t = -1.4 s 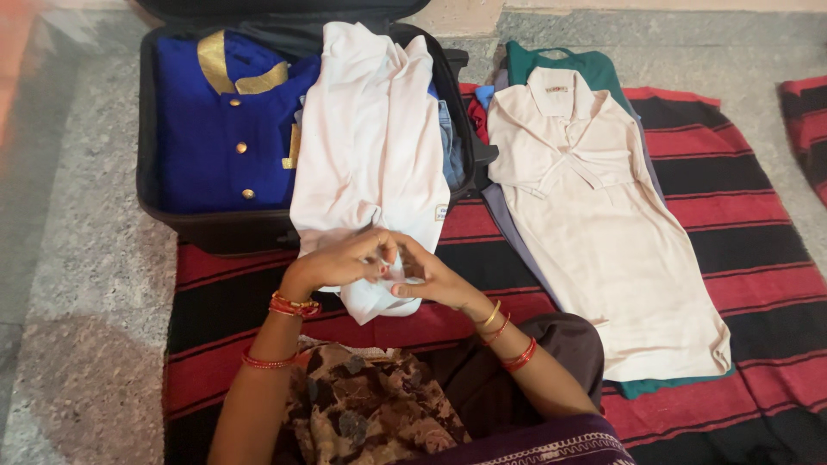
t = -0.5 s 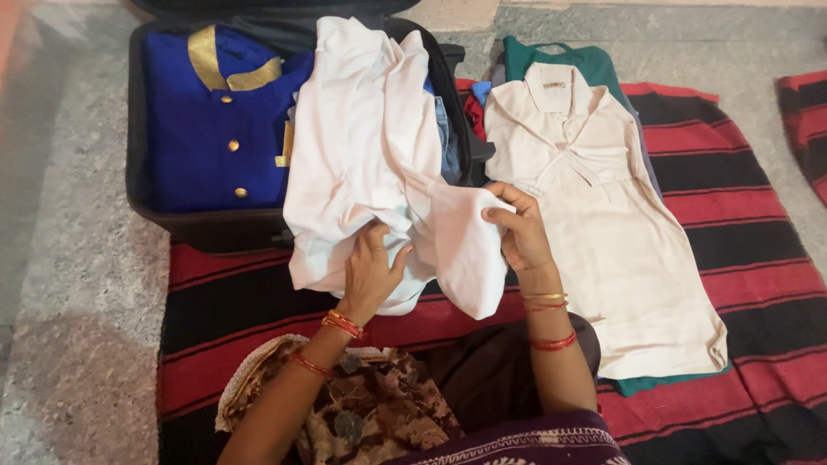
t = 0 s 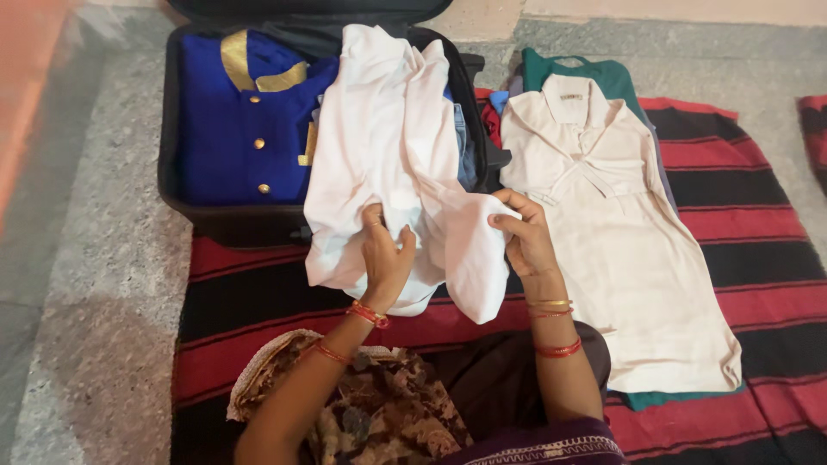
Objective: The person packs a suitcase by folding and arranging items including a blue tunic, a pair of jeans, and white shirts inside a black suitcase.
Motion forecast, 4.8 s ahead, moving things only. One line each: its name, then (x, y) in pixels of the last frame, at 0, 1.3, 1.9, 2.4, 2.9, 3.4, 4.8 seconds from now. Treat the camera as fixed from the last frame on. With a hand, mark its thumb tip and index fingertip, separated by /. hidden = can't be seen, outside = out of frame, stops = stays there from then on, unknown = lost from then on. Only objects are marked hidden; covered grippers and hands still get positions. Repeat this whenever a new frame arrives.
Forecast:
left hand: (409, 228)/(384, 206) (432, 264)/(430, 224) (305, 227)/(314, 232) (342, 176)/(330, 177) (392, 153)/(382, 110) (374, 142)/(368, 108) (398, 153)/(392, 117)
right hand: (493, 221)/(489, 206) (453, 245)/(450, 205) (393, 275)/(372, 231) (432, 183)/(426, 160) (413, 88)/(411, 78) (392, 75)/(393, 53) (409, 57)/(416, 42)

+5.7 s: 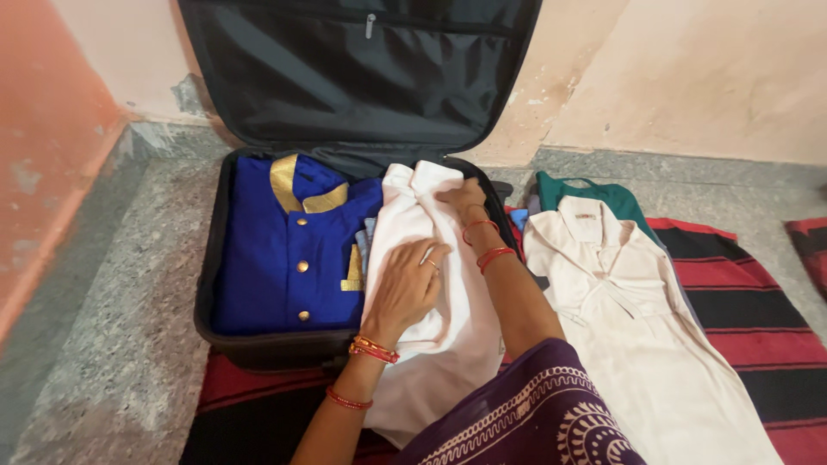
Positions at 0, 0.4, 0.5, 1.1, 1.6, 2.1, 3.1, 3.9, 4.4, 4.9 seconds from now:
white shirt with printed logo: (433, 297) (439, 289) (437, 285) (430, 327) (432, 332) (430, 340) (430, 347) (430, 333) (425, 330) (411, 397)
left hand: (436, 272)/(446, 248) (441, 272)/(444, 270) (438, 271)/(442, 269) (419, 282)/(419, 253) (392, 261)/(382, 231) (354, 310)/(356, 302) (351, 325)/(352, 319) (433, 355)/(448, 325) (438, 379)/(453, 366) (358, 353)/(366, 346)
right hand: (436, 195)/(464, 187) (448, 173)/(449, 169) (460, 158)/(455, 149) (485, 311)/(480, 282) (463, 349)/(467, 308) (495, 336)/(490, 318) (480, 368)/(484, 327) (440, 259)/(442, 219) (467, 284)/(468, 252) (472, 451)/(460, 419)

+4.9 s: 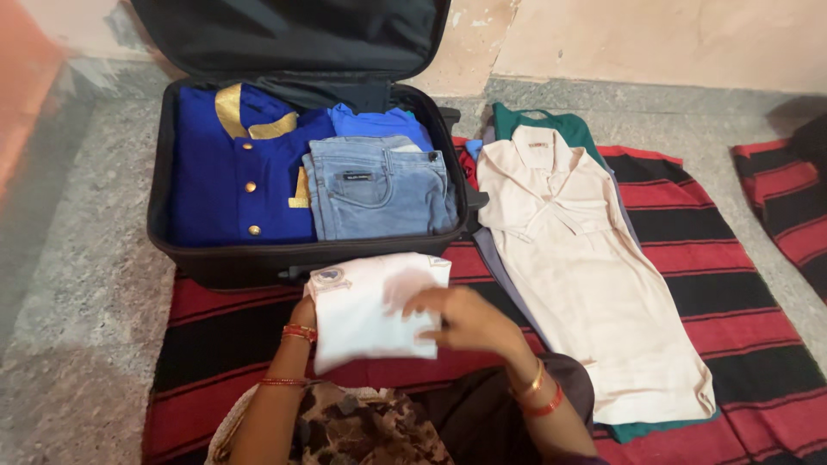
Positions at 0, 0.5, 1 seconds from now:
white shirt with printed logo: (375, 307) (369, 319) (373, 332)
left hand: (329, 281)/(337, 276) (302, 283)/(309, 277) (359, 336)/(374, 276)
right hand: (420, 332)/(408, 307) (408, 301)/(413, 274) (404, 318)/(397, 290)

